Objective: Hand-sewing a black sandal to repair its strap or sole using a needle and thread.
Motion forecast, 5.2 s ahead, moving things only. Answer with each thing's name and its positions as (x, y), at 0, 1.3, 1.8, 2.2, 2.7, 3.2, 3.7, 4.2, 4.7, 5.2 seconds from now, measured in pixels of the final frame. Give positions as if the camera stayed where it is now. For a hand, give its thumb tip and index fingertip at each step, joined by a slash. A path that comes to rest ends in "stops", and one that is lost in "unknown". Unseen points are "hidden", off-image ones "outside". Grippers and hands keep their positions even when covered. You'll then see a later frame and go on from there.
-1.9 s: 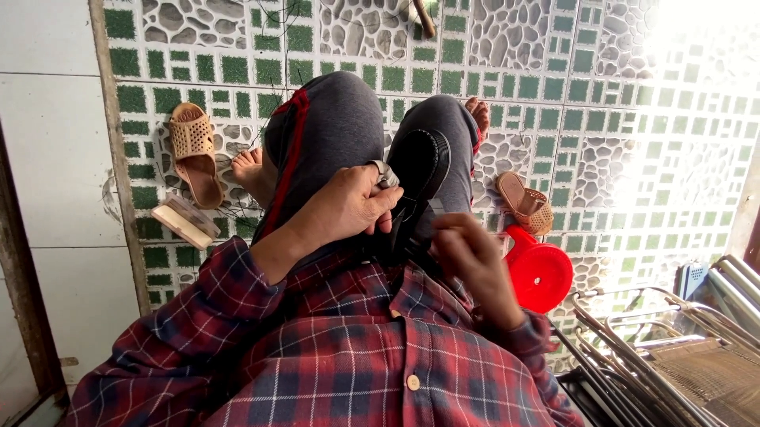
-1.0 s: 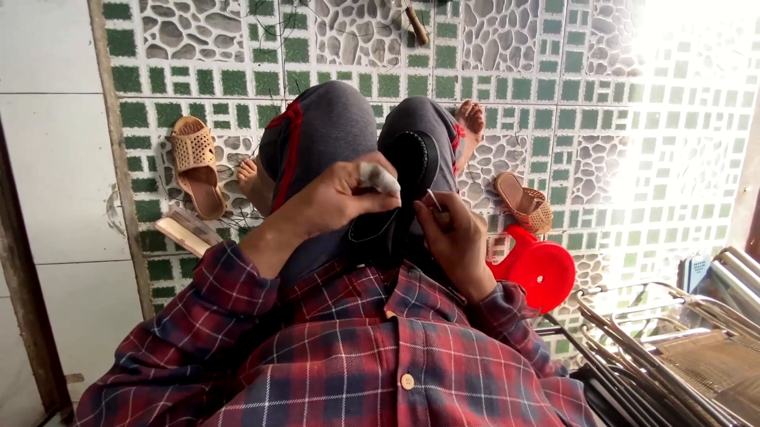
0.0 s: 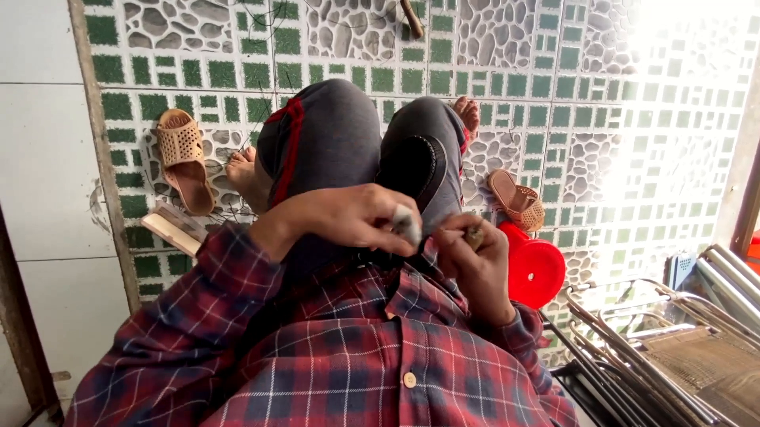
black sandal: (406, 187) (414, 199) (411, 196) (408, 193) (402, 203) (409, 198) (413, 213) (415, 197) stops
wooden-handled sewing awl: (474, 235) (458, 222) (445, 213) (440, 210) (431, 213) (433, 205) (483, 234) (470, 237) (442, 250) (426, 218)
black thread: hidden hidden (332, 156) hidden hidden hidden hidden (427, 216) (332, 180) (407, 204)
left hand: (405, 241)/(418, 236) (424, 219)/(453, 160) (427, 217)/(451, 157) (424, 213)/(442, 156) (383, 216)/(363, 216) (413, 200)/(405, 196) (428, 198)/(430, 180) (403, 215)/(399, 210) (416, 211)/(400, 214) (407, 192)/(396, 202)
right hand: (441, 231)/(440, 232) (446, 230)/(437, 199) (454, 227)/(434, 199) (439, 218)/(430, 196) (438, 226)/(427, 204) (446, 220)/(429, 200) (491, 253)/(476, 228) (441, 234)/(448, 221) (414, 243)/(420, 235) (438, 234)/(433, 217)

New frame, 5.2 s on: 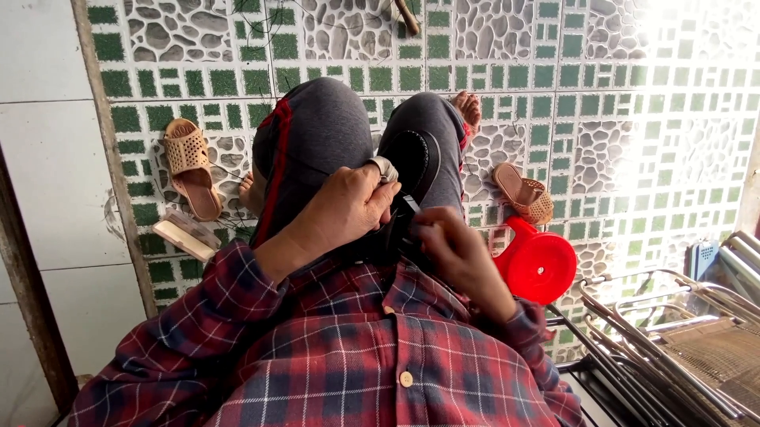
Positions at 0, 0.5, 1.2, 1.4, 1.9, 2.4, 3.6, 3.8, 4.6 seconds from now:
black sandal: (404, 187) (404, 191) (385, 195) (385, 195) (385, 195) (385, 195) (406, 188) (404, 188) (406, 172)
wooden-handled sewing awl: (418, 212) (649, 191) (454, 215) (451, 213) (456, 209) (431, 200) (439, 197) (434, 194) (429, 193)
black thread: (401, 199) hidden hidden hidden hidden (399, 78) (327, 144) (327, 144) hidden
left hand: (398, 187)/(388, 197) (392, 196)/(384, 181) (394, 156)/(399, 148) (447, 95)/(444, 114) (433, 120)/(438, 137) (251, 85)/(229, 71) (422, 208)/(440, 145) (421, 208)/(438, 141) (409, 212)/(408, 210)
right hand: (431, 228)/(425, 211) (640, 207)/(678, 193) (418, 205)/(427, 207) (415, 209)/(419, 214) (422, 211)/(426, 219) (440, 223)/(432, 193) (452, 214)/(434, 191) (446, 209)/(430, 187) (437, 207)/(423, 188)

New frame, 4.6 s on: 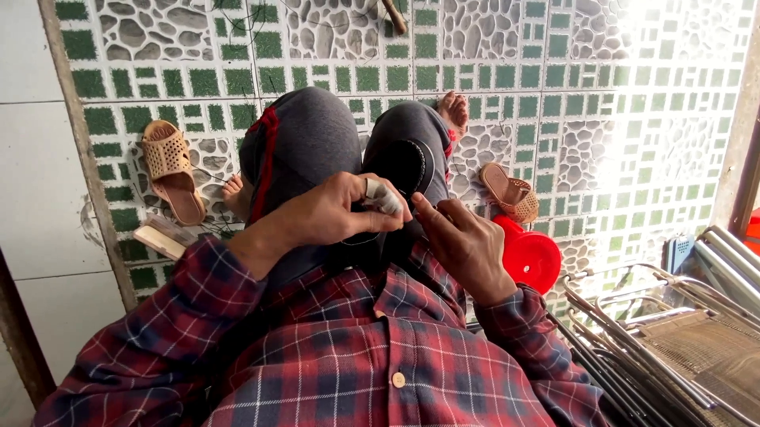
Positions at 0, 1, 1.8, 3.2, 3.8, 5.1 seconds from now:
black sandal: (398, 187) (398, 201) (398, 195) (395, 201) (386, 208) (378, 205)
wooden-handled sewing awl: (420, 205) (454, 232) (465, 213) (413, 226) (713, 214) (441, 209)
black thread: hidden (426, 216) (415, 205) (387, 202) hidden hidden
left hand: (401, 226)/(399, 223) (394, 192)/(390, 189) (398, 203)/(393, 202) (391, 197)/(383, 209) (388, 188)/(388, 180) (454, 78)/(451, 94)
right hand: (428, 219)/(414, 200) (448, 253)/(447, 223) (442, 222)/(442, 216) (410, 244)/(407, 223) (734, 191)/(731, 172) (407, 205)/(410, 211)

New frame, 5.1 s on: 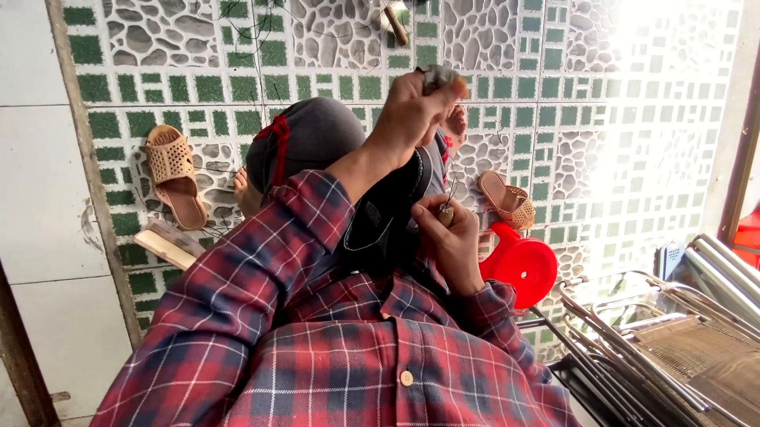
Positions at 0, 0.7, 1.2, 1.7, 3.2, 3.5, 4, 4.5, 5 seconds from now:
black sandal: (385, 208) (385, 208) (385, 208) (389, 208) (388, 206) (393, 204) (401, 189) (400, 196) (396, 203)
wooden-handled sewing awl: (446, 211) (486, 196) (425, 211) (431, 202) (426, 195) (425, 195) (427, 193) (423, 194) (460, 223)
black thread: hidden (346, 156) (323, 154) hidden hidden hidden hidden hidden (435, 209)
left hand: (460, 86)/(457, 101) (276, 103)/(283, 111) (265, 77)/(258, 74) (431, 180)/(433, 154) (424, 179)/(415, 154) (391, 204)/(371, 202) (411, 212)/(414, 211) (403, 201)/(399, 189) (403, 177)/(398, 176)
right hand: (414, 207)/(416, 213) (499, 209)/(484, 192) (426, 234)/(426, 203) (432, 227)/(427, 196) (434, 212)/(424, 190) (436, 214)/(423, 192) (439, 211)/(423, 189) (439, 215)/(420, 188) (459, 247)/(454, 218)

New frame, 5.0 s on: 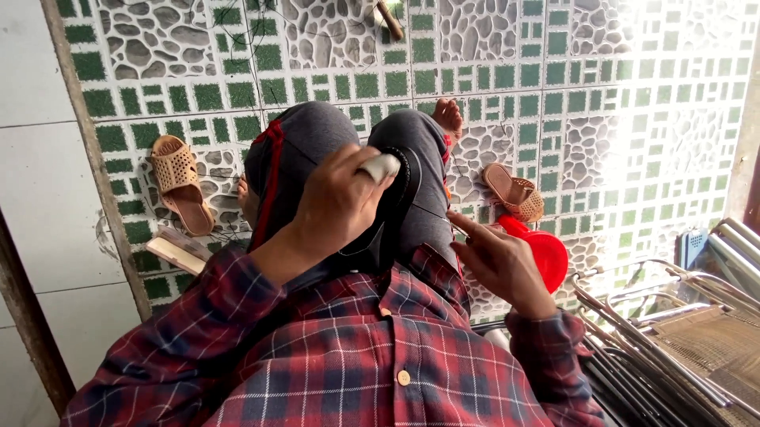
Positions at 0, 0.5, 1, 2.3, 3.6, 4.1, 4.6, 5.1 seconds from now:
wooden-handled sewing awl: (455, 223) (452, 215) (447, 224) (650, 177) (438, 204) (469, 200) (422, 204) (416, 197)
black thread: (427, 210) (408, 210) (319, 162) hidden hidden (398, 188) (311, 161) hidden
left hand: (393, 179)/(388, 179) (390, 210)/(389, 201) (395, 198)/(389, 208) (380, 190)/(377, 176) (424, 51)/(426, 75) (344, 189)/(354, 192) (229, 103)/(210, 110) (416, 179)/(408, 149)
right hand: (454, 248)/(449, 218) (425, 219)/(427, 211) (414, 230)/(421, 230) (635, 193)/(638, 174) (405, 202)/(407, 207) (473, 219)/(451, 207) (423, 229)/(422, 197) (422, 223)/(413, 192)

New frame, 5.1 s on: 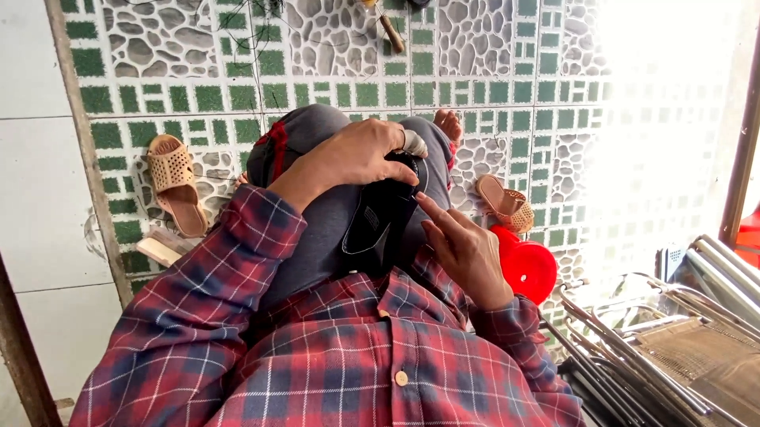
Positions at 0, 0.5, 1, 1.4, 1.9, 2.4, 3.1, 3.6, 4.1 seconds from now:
black sandal: (384, 211) (387, 210) (385, 208) (394, 207) (395, 202) (390, 219) (395, 202) (397, 202) (389, 205)
wooden-handled sewing awl: (422, 202) (431, 201) (427, 198) (424, 198) (423, 198) (456, 214) (454, 230) (419, 220) (532, 185)
black thread: hidden hidden hidden hidden hidden (435, 205) (308, 177) (395, 200) hidden
left hand: (422, 184)/(414, 156) (429, 180)/(414, 159) (428, 181)/(406, 164) (392, 203)/(376, 206) (409, 193)/(401, 193) (415, 197)/(417, 179) (402, 219)/(391, 221) (398, 201)/(391, 211) (381, 188)/(365, 198)
right hand: (427, 227)/(419, 197) (445, 220)/(424, 194) (430, 215)/(422, 194) (430, 217)/(422, 193) (430, 215)/(419, 194) (477, 234)/(457, 213) (419, 227)/(423, 220) (413, 239)/(421, 216) (528, 184)/(516, 191)

